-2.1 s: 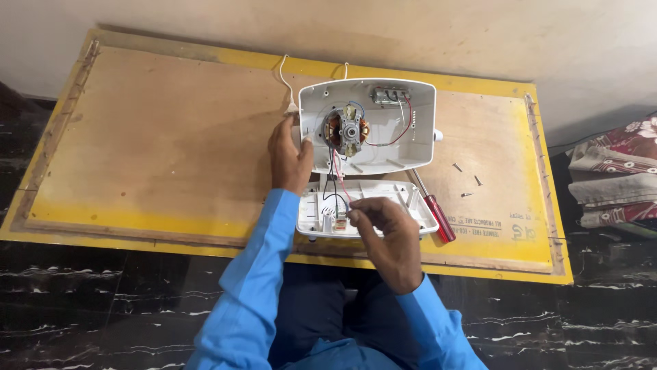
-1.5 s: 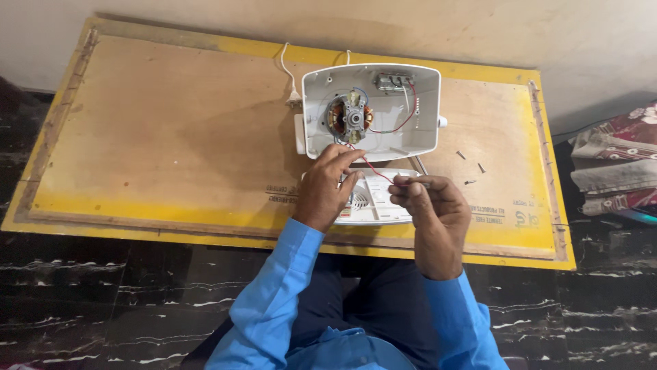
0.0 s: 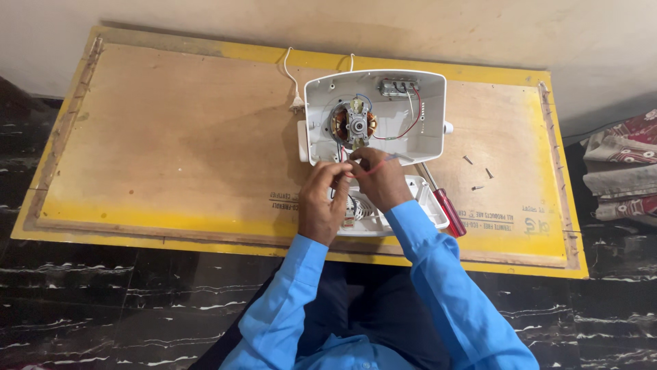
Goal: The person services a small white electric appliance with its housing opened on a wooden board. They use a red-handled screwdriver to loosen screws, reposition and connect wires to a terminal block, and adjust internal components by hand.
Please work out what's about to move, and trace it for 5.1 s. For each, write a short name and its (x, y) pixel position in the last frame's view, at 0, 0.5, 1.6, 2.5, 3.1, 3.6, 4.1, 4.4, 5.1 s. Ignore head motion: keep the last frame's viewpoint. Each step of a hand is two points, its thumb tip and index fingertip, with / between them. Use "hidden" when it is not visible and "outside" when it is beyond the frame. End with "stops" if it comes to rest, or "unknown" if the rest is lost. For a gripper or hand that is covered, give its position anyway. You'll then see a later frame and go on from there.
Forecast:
red wire with grey sleeve: (365, 174) (353, 169) (330, 159) stops
left hand: (349, 175)/(347, 167) (342, 170)/(340, 164) (326, 165)/(328, 157) stops

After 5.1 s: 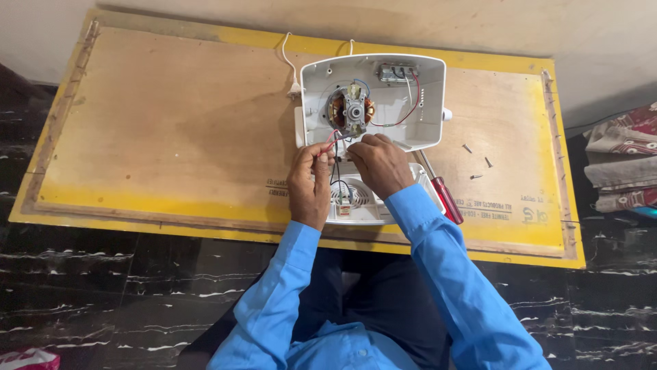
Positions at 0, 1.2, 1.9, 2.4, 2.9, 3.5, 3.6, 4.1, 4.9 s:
red wire with grey sleeve: (330, 147) (331, 145) (334, 142) (333, 143) (333, 146) (335, 147) (335, 146) (337, 146) (348, 156)
left hand: (325, 153)/(330, 147) (326, 152)/(329, 145) (324, 152)/(329, 145) (324, 153)/(329, 146) (326, 154)/(331, 148) (327, 155)/(331, 148) (327, 155)/(331, 147) (330, 157)/(333, 147) (342, 165)/(348, 152)
right hand: (351, 154)/(351, 152) (348, 161)/(355, 155) (341, 165)/(354, 154) (342, 160)/(354, 157) (342, 167)/(357, 154) (350, 170)/(353, 157) (359, 160)/(357, 148) (346, 175)/(354, 153) (356, 153)/(354, 147)

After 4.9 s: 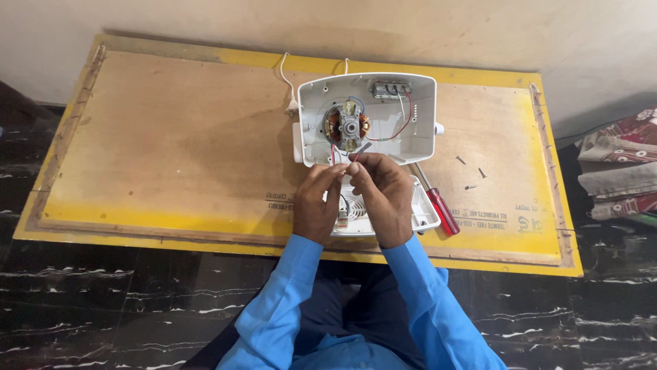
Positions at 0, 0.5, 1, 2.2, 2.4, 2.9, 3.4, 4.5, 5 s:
red wire with grey sleeve: (345, 170) (347, 171) (348, 173) (352, 181) (352, 180) (355, 180) (350, 180) (356, 186) (365, 189)
left hand: (340, 178)/(345, 166) (340, 179)/(346, 167) (339, 180)/(346, 165) (349, 182)/(351, 171) (346, 180)/(345, 163) (347, 181)/(350, 168) (347, 180)/(350, 169) (352, 183)/(355, 174) (349, 184)/(354, 177)
right hand: (353, 166)/(351, 160) (359, 168)/(354, 171) (367, 170)/(358, 166) (363, 189)/(363, 182) (363, 189)/(367, 187) (369, 192)/(363, 184) (359, 189)/(358, 186) (362, 194)/(362, 190) (380, 197)/(382, 194)

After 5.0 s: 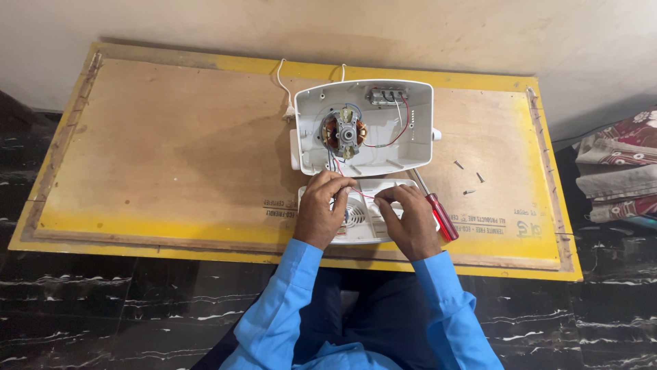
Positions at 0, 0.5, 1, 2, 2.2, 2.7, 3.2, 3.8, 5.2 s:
right hand: (378, 201)/(381, 199) (376, 204)/(378, 199) (370, 205)/(372, 201) (383, 201)/(386, 192) (389, 197)/(392, 186) (396, 202)/(393, 184) (389, 198)/(384, 189) (380, 199)/(376, 189) (373, 204)/(374, 197)

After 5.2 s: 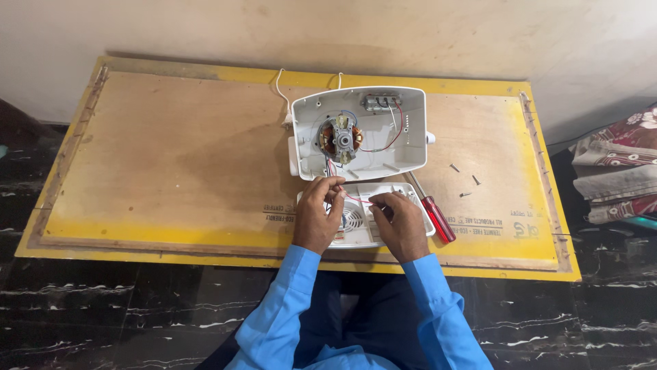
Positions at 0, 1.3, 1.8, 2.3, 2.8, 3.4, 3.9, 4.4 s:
right hand: (372, 209)/(373, 201) (372, 208)/(372, 200) (373, 209)/(373, 202) (373, 210)/(373, 203) (373, 211)/(371, 204) (371, 213)/(368, 204) (375, 208)/(375, 199) (385, 188)/(385, 181)

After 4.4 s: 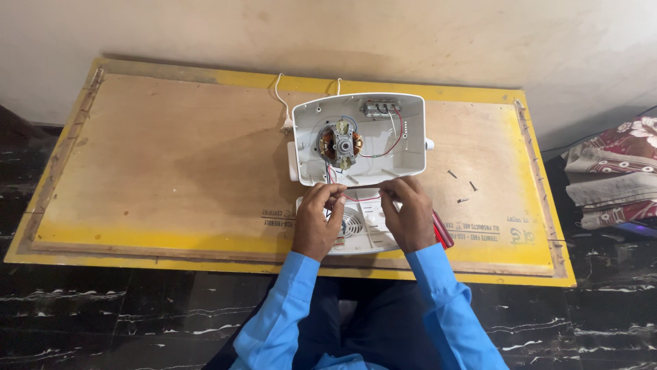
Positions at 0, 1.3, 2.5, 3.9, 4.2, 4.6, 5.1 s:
red wire with grey sleeve: (363, 199) (373, 180) (373, 193) (371, 188) (373, 195) stops
white appliance housing with motor: (359, 140) (364, 156) (363, 159) stops
left hand: (343, 199)/(343, 190) (346, 139)/(352, 123) (339, 137)/(341, 114) (340, 137)/(345, 118) stops
right hand: (383, 194)/(383, 186) (391, 147)/(392, 140) (388, 160)/(384, 149) (389, 151)/(390, 145) (385, 159)/(385, 153) (388, 163)/(389, 157) (390, 164)/(392, 156)

